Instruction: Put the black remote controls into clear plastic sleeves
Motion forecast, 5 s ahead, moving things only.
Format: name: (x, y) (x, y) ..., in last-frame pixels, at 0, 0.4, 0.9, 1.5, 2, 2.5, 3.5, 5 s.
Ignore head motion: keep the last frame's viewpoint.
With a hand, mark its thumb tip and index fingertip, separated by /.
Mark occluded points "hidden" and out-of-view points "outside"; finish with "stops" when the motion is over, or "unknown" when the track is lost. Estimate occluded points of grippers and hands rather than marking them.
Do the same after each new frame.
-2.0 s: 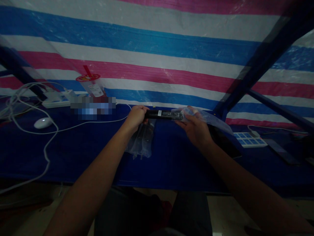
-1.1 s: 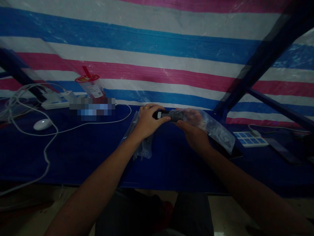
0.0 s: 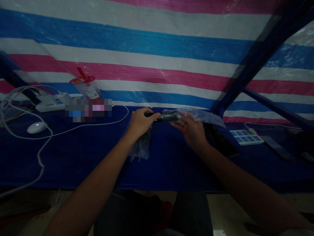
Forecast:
black remote control: (160, 116) (158, 116) (160, 118) (163, 119) (166, 118) (167, 118) (174, 116) (182, 129)
clear plastic sleeve: (192, 116) (188, 115) (192, 116) (196, 117) (192, 117) (190, 118) (175, 116) (181, 131)
left hand: (160, 114)/(156, 115) (157, 113)/(157, 115) (157, 114)/(157, 117) (158, 115)/(159, 117) (167, 119)/(167, 114) (160, 115)/(160, 116) (144, 109)/(143, 110) (144, 109)/(142, 107)

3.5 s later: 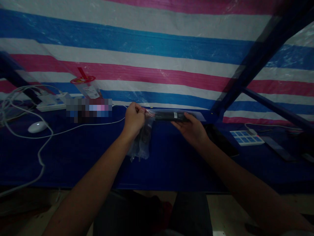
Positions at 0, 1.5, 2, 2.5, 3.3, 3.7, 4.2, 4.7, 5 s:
black remote control: (174, 116) (182, 129) (163, 134) (160, 133) (171, 134) stops
clear plastic sleeve: (175, 116) (181, 131) (163, 137) (161, 136) (172, 137) stops
bunch of sleeved black remotes: (142, 138) (142, 138) (142, 138) (147, 138) (158, 136) stops
left hand: (144, 109)/(143, 110) (144, 109)/(142, 107) (142, 118)/(138, 121) (149, 117)/(142, 117) (138, 118)/(136, 120) (138, 119)/(136, 121) (138, 120)/(137, 122) stops
right hand: (184, 113)/(184, 113) (186, 116)/(184, 118) (160, 122)/(159, 116) (153, 122)/(156, 111) (179, 119)/(176, 120) (179, 125)/(177, 125) (177, 124)/(176, 125) stops

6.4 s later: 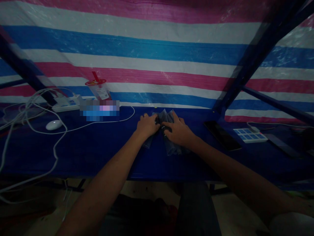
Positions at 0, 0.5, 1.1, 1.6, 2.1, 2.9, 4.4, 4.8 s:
black remote control: (183, 133) (189, 133) (193, 130) (193, 130) (193, 130) (193, 130) hidden hidden
clear plastic sleeve: (184, 135) (190, 136) (194, 134) (194, 134) (194, 134) (194, 134) hidden hidden
black remote control: (150, 131) (142, 127) (167, 110) (169, 105) (157, 110) (157, 115) (167, 115) (168, 115)
clear plastic sleeve: (149, 134) (141, 129) (167, 109) (170, 103) (167, 95) (191, 105) (186, 112) (187, 112)
black remote control: (169, 132) (176, 132) stops
clear plastic sleeve: (169, 135) (176, 135) stops
bunch of sleeved black remotes: (176, 134) (182, 134) (185, 134) stops
left hand: (159, 124)/(157, 117) (151, 122)/(145, 113) (164, 120)/(165, 105) (160, 121)/(158, 118) (159, 118)/(155, 116) (153, 119)/(152, 111) (161, 116)/(157, 115) (160, 116)/(157, 115)
right hand: (164, 131)/(162, 123) (171, 132)/(172, 123) (177, 102)/(177, 104) (183, 86)/(178, 95) (178, 73)/(172, 83) (202, 91)/(189, 97) (178, 112)/(179, 111) (177, 112)/(179, 111)

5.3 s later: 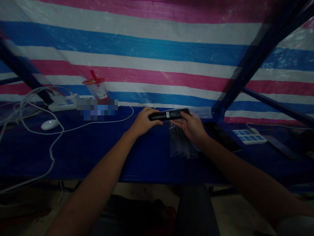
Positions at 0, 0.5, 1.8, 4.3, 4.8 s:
black remote control: (169, 115) (172, 114) (172, 115) (143, 106) (145, 108)
clear plastic sleeve: (188, 113) (189, 114) (189, 114) (191, 110) (193, 108)
black battery cover: (156, 116) (149, 113) (147, 109) hidden hidden
left hand: (162, 122)/(160, 114) (149, 105)/(151, 110) (155, 110)/(152, 110) (127, 105)/(131, 105) unknown
right hand: (180, 112)/(181, 111) (183, 111)/(184, 110) (183, 112)/(184, 111) (194, 106)/(190, 104) (195, 105)/(193, 102)

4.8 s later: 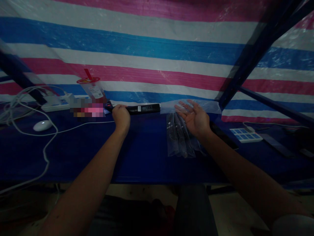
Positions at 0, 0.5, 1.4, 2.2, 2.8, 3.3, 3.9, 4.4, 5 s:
black remote control: (142, 108) (144, 111) (165, 113) (174, 112) (176, 112) (174, 112) (179, 111) (178, 105) (154, 120)
clear plastic sleeve: (190, 108) (186, 109) (195, 108) (188, 110) (186, 110) (182, 110) (180, 111) (175, 109) (152, 127)
right hand: (193, 104)/(190, 101) (186, 107)/(183, 105) (173, 115)/(177, 105) (171, 114)/(174, 109) (175, 109)/(173, 107) (178, 108)/(178, 109) (181, 106)/(179, 108) (171, 110)/(170, 110) (149, 125)/(148, 125)

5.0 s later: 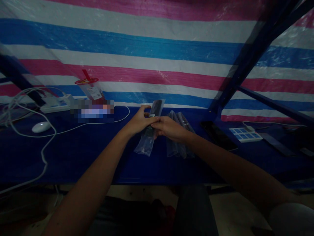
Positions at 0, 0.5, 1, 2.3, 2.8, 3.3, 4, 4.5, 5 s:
black remote control: (152, 121) (135, 131) (134, 130) (134, 130) (134, 130) (134, 130) (134, 130) hidden hidden
clear plastic sleeve: (150, 128) (134, 135) (133, 132) stops
black remote control: (172, 134) (172, 134) (172, 133) (177, 122) (171, 110) (163, 109) (156, 114) (151, 113) (163, 117)
clear plastic sleeve: (172, 140) (172, 140) (173, 136) (173, 126) (171, 110) (167, 100) (175, 96) (197, 104) (189, 112)
left hand: (159, 118)/(153, 108) (146, 129)/(141, 118) (173, 128)/(172, 121) (172, 135)/(172, 119) (166, 126)/(161, 123) (164, 123)/(160, 120) (157, 122)/(155, 118) (155, 119)/(150, 112) (165, 127)/(161, 115)
right hand: (147, 125)/(147, 126) (179, 116)/(177, 117) (177, 122)/(174, 124) (189, 106)/(185, 107) (183, 83)/(177, 88) (166, 72)/(163, 74) (183, 86)/(181, 89) (202, 99)/(194, 101) (182, 106)/(175, 109)

